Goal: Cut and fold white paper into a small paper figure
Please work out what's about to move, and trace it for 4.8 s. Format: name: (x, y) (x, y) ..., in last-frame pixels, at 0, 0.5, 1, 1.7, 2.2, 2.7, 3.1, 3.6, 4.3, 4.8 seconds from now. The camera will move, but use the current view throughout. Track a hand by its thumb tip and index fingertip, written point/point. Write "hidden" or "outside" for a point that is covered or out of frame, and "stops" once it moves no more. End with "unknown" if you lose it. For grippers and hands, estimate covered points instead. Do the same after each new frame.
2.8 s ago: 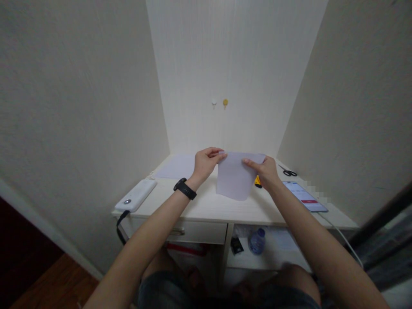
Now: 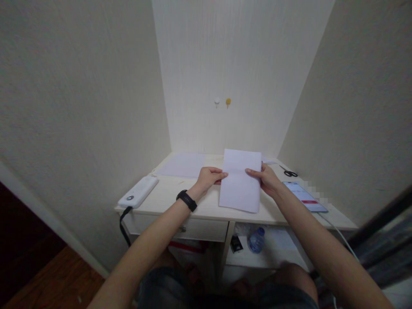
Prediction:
folded white paper sheet: (241, 180) (236, 185) (237, 187) (238, 187) (237, 184) (241, 189) (242, 188) (244, 194) (246, 197) (245, 198)
left hand: (231, 174)/(224, 173) (228, 177)/(222, 177) (227, 180)/(221, 179) (227, 181)/(221, 179) (225, 179)/(220, 177) (224, 167)/(221, 159) (225, 166)/(224, 158) (229, 166)/(228, 160) (230, 166)/(232, 161) (231, 168)/(231, 161)
right hand: (246, 172)/(247, 164) (237, 175)/(241, 172) (239, 179)/(243, 173) (239, 179)/(243, 173) (238, 183)/(240, 173) (243, 189)/(246, 172) (245, 182)/(247, 168) (249, 163)/(251, 161) (250, 163)/(253, 162) (250, 164)/(254, 163)

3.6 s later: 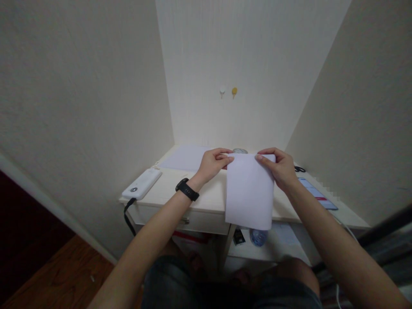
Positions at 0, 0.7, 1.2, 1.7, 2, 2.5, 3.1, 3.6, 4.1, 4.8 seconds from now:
right hand: (256, 157)/(259, 155) (257, 156)/(261, 156) (258, 158)/(262, 157) (258, 158)/(262, 158) (258, 158)/(262, 157) (258, 158)/(262, 157) (259, 158)/(262, 157) (259, 158)/(262, 157) (258, 158)/(262, 157) (264, 153)/(263, 152)

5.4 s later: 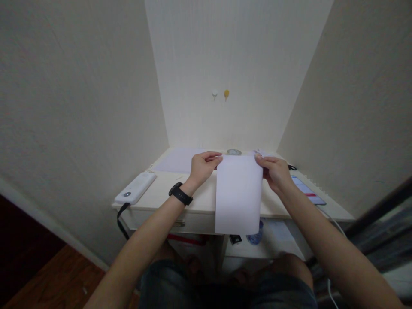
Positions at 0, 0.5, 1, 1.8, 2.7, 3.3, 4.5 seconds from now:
folded white paper sheet: (238, 194) (238, 190) (237, 192) (232, 192) (234, 180) (231, 178) (229, 173)
left hand: (223, 158)/(222, 156) (221, 156)/(221, 154) (220, 160)/(219, 158) (218, 160)/(217, 158) (220, 168)/(218, 172) (219, 166)/(215, 171) (216, 172)/(212, 174)
right hand: (254, 157)/(257, 163) (251, 160)/(255, 165) (250, 159)/(254, 167) (245, 161)/(250, 168) (245, 168)/(249, 175) (242, 172)/(247, 178) (241, 180)/(246, 187)

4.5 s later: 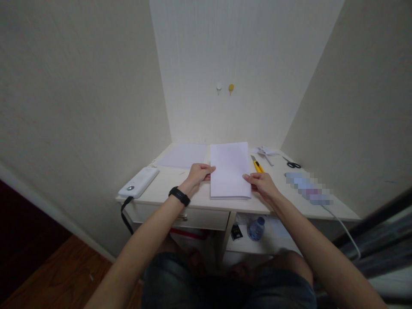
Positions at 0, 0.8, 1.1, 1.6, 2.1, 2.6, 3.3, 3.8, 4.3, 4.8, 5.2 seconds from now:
folded white paper sheet: (230, 170) (229, 170) (230, 171) (231, 177) (231, 185) (229, 184) (228, 184) (221, 178) stops
left hand: (218, 168)/(213, 170) (217, 166)/(213, 169) (218, 168)/(214, 170) (219, 171)/(215, 174) (220, 185)/(216, 176) (218, 189)/(216, 180) (242, 220)/(241, 203) (232, 206)/(232, 194) stops
right hand: (243, 176)/(248, 183) (243, 193)/(252, 187) (245, 197)/(254, 192) (245, 193)/(247, 189) (246, 186)/(249, 181) (237, 197)/(236, 185) (239, 194)/(237, 183) (236, 182)/(237, 177) (233, 189)/(233, 192) (242, 173)/(244, 174) (243, 170)/(244, 171)

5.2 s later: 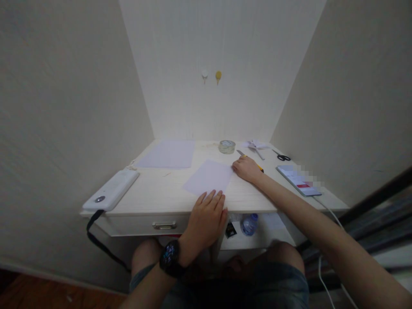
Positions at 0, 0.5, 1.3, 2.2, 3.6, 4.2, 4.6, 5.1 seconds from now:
folded white paper sheet: (209, 178) (213, 183) (212, 189) (211, 189) (211, 189) (217, 189) (214, 170) (224, 169)
left hand: (226, 210)/(227, 198) (228, 168)/(230, 163) (228, 174)/(229, 166) (228, 173)/(231, 168) (226, 172)/(230, 166) (239, 183)/(229, 177) (225, 183)/(227, 183) (221, 175)/(221, 177)
right hand: (235, 166)/(236, 168) (234, 166)/(236, 168) (221, 197)/(225, 200) (218, 205)/(223, 207) (218, 206)/(221, 209) (242, 164)/(242, 166) (241, 174)/(235, 172) (236, 177)/(232, 177)

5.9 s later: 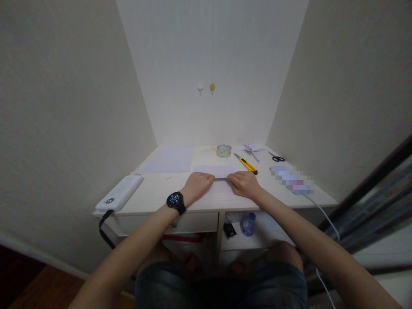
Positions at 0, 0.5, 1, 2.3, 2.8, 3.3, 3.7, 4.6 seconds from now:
folded white paper sheet: (217, 173) (208, 170) (219, 174) (221, 178) (224, 180) (223, 179) (223, 179) (222, 176)
yellow utility knife: (246, 164) (246, 164) (246, 164) (243, 162) (250, 171) stops
left hand: (211, 182)/(212, 182) (197, 172)/(204, 172) (197, 179)/(203, 177) (221, 185)/(220, 176) (220, 184)/(217, 175) (219, 184)/(214, 174) (219, 184)/(213, 175) (218, 180)/(211, 165)
right hand: (232, 182)/(229, 182) (243, 175)/(240, 171) (239, 175)/(232, 174) (247, 166)/(249, 165) (237, 171)/(238, 169) (231, 178)/(232, 168) (232, 176)/(233, 168) (231, 178)/(234, 161)

